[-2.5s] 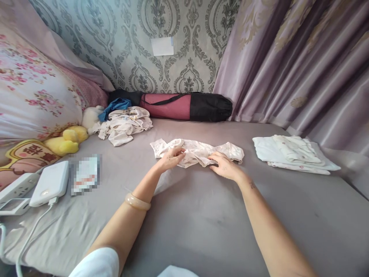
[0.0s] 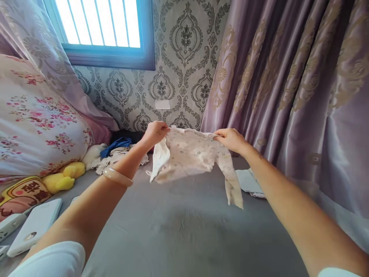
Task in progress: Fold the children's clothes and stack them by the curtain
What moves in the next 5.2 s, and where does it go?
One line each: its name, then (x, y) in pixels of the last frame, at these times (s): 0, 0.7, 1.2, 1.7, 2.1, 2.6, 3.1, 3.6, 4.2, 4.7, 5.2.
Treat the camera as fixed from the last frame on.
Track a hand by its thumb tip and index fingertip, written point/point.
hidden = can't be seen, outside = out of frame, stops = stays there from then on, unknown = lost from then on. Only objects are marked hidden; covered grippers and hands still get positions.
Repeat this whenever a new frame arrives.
white patterned long-sleeved child's shirt: (189, 154) (198, 177) (198, 170) (195, 162) (190, 156) (194, 162) (195, 160) (197, 163) (193, 165) (191, 182) (193, 160)
left hand: (172, 135)/(168, 136) (173, 145)/(171, 146) (174, 140)/(171, 142) unknown
right hand: (213, 141)/(212, 142) (216, 152)/(215, 154) (215, 145)/(215, 146) (213, 142)/(215, 142) (215, 146)/(213, 145) (214, 145)/(213, 144) (215, 144)/(214, 143) (214, 145)/(214, 144) (212, 143)/(213, 145) (211, 148)/(211, 149) (215, 142)/(215, 142)

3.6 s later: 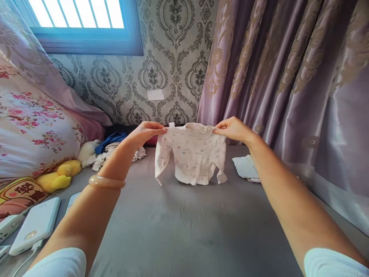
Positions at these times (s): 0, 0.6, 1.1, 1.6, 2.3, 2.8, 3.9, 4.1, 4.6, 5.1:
white patterned long-sleeved child's shirt: (193, 153) (190, 155) (188, 173) (189, 151) (197, 170) (189, 195) (186, 193) (186, 194) (185, 192) (185, 190)
left hand: (168, 131)/(166, 131) (170, 130)/(168, 132) (170, 134)/(168, 135) (168, 129)/(166, 130) (152, 134)/(153, 132) (168, 157)/(166, 160) (169, 163)/(169, 163) (169, 164)/(169, 165) (153, 173)/(149, 177) (145, 192)/(140, 192)
right hand: (210, 133)/(211, 133) (208, 132)/(210, 133) (207, 137)/(208, 138) (211, 131)/(211, 131) (235, 139)/(229, 139) (207, 158)/(208, 160) (199, 164)/(200, 165) (199, 165)/(200, 166) (205, 166)/(205, 162) (213, 196)/(221, 205)

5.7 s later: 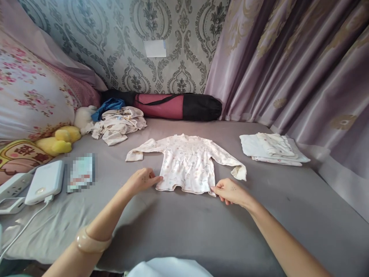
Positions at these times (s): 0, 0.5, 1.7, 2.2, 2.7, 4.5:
left hand: (161, 177)/(152, 182) (154, 175)/(150, 176) (209, 150)/(211, 145) (216, 150)/(212, 142) (201, 139)/(200, 139) (172, 141)/(173, 135)
right hand: (210, 189)/(219, 196) (218, 191)/(224, 195) (240, 137)/(240, 135) (255, 142)/(258, 137) (239, 133)/(247, 125) (215, 144)/(209, 141)

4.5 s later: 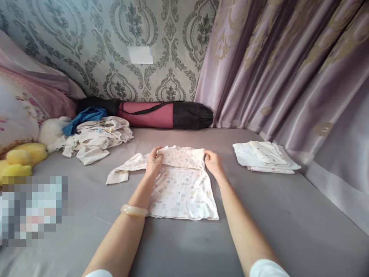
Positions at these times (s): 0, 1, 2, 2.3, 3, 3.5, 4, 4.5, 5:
left hand: (162, 155)/(162, 148) (157, 155)/(156, 148) (154, 149)/(157, 145) (177, 162)/(177, 154) (176, 162)/(169, 154) (177, 161)/(170, 154) (177, 163)/(173, 156) (177, 163)/(173, 156) (176, 160)/(171, 153)
right hand: (208, 156)/(202, 152) (198, 160)/(203, 154) (169, 155)/(171, 147) (179, 163)/(181, 154) (194, 161)/(199, 153) (188, 156)/(193, 147) (192, 148)/(189, 145) (190, 147)/(190, 148) (178, 162)/(180, 153)

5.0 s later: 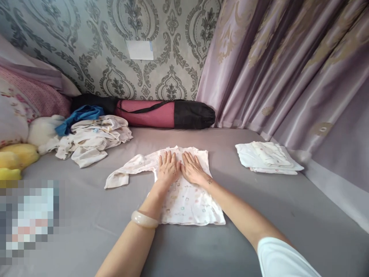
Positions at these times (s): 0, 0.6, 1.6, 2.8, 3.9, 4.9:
left hand: (179, 162)/(173, 154) (179, 164)/(171, 156) (187, 190)/(183, 175) (153, 172)/(152, 174) unknown
right hand: (181, 164)/(182, 154) (197, 162)/(203, 153) (204, 197)/(202, 179) (159, 219)/(159, 226) (156, 167)/(162, 156) (153, 160)/(157, 152)

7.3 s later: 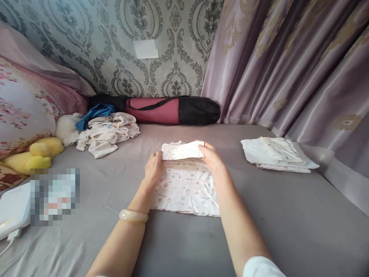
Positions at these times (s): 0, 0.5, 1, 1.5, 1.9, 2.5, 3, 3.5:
left hand: (159, 161)/(162, 154) (162, 161)/(167, 157) (164, 163)/(167, 159) (168, 157)/(171, 151) (174, 164)/(175, 157) (170, 171)/(172, 163) (169, 169)/(171, 167) (162, 162)/(165, 150)
right hand: (199, 146)/(196, 141) (203, 153)/(202, 155) (205, 152)/(204, 153) (180, 156)/(180, 145) (178, 157)/(177, 152) (164, 143)/(163, 143) (171, 141)/(167, 139) (168, 152)/(169, 145)

